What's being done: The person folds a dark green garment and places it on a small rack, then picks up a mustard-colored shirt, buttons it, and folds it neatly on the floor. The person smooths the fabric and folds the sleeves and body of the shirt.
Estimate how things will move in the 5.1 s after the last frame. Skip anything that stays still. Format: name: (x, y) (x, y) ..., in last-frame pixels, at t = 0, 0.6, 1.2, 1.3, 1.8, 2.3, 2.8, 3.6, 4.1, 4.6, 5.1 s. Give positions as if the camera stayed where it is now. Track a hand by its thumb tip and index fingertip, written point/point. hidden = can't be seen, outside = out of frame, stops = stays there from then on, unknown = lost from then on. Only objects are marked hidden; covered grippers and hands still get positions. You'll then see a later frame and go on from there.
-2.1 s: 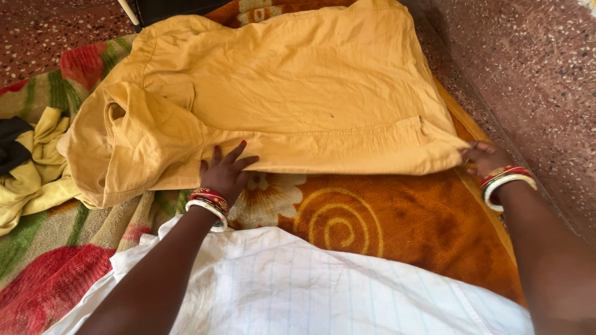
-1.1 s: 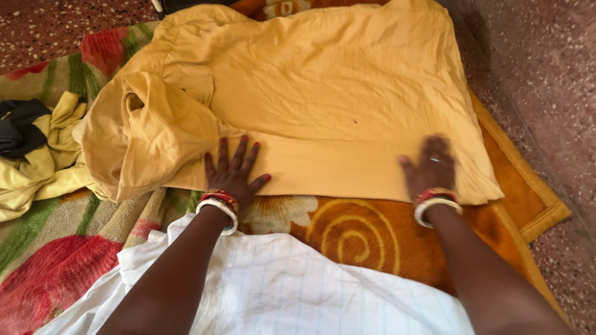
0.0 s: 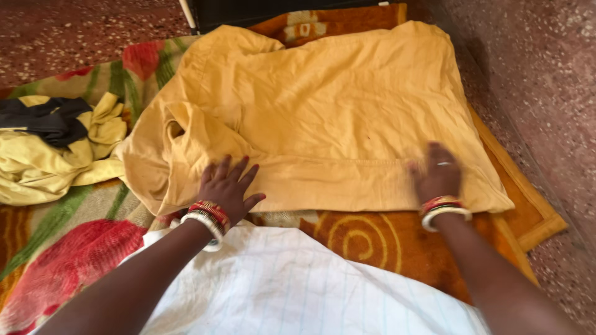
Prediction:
left hand: (263, 199)/(254, 167) (211, 160)/(168, 140) (239, 170)/(220, 155) (233, 171)/(195, 144) (200, 109)/(208, 107) (249, 222)/(245, 183) (205, 192)/(227, 174) (184, 198)/(194, 192) (246, 183)/(238, 171) (259, 195)/(252, 160) (260, 196)/(253, 161)
right hand: (409, 164)/(431, 144) (401, 150)/(421, 132) (259, 141)/(259, 130) (270, 142)/(267, 131) (261, 136)/(272, 100) (298, 45)/(302, 37) (407, 138)/(405, 140) (448, 141)/(456, 137) (421, 165)/(435, 170) (413, 151)/(425, 152) (419, 160)/(430, 160)

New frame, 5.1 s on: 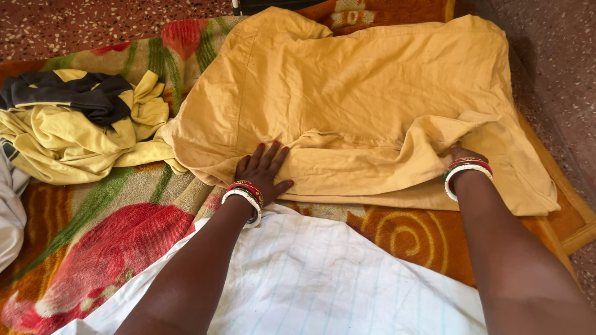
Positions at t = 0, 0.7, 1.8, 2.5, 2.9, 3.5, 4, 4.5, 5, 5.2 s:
mustard-colored shirt: (354, 114) (352, 113) (356, 114) (355, 110) (351, 112) (353, 111) (355, 112) (353, 110) (360, 119) (368, 129)
left hand: (292, 183)/(285, 147) (293, 186)/(282, 146) (295, 138)/(296, 130) (308, 109)/(310, 113) (325, 131)/(320, 109) (291, 189)/(307, 170) (293, 185)/(310, 169) (274, 184)/(306, 164) (293, 194)/(302, 167) (280, 165)/(278, 143)
right hand: (453, 157)/(464, 158) (501, 171)/(500, 171) (509, 178)/(508, 177) (510, 176)/(510, 176) (509, 182)/(512, 179) (527, 188)/(561, 206) (414, 170)/(435, 152) (512, 183)/(548, 204) (474, 149)/(513, 153) (361, 145)/(383, 124)

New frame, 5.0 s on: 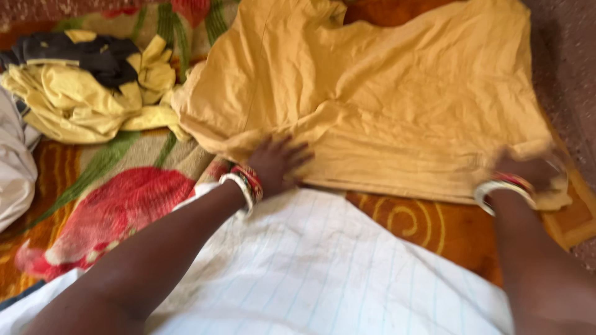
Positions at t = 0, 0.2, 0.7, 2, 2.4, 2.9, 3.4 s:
mustard-colored shirt: (372, 107) (380, 117) (374, 113) (375, 112) (369, 112) (372, 113) (376, 108)
left hand: (300, 177)/(311, 152) (288, 148)/(287, 126) (198, 154)/(212, 137) (230, 151)/(214, 145) (248, 137)/(244, 124) (287, 171)/(282, 129) (324, 156)/(312, 117)
right hand: (491, 145)/(533, 151) (372, 134)/(397, 114) (296, 147)/(284, 125) (299, 130)/(294, 123) (327, 121)/(321, 111) (329, 113)/(333, 102) (338, 144)/(359, 115)

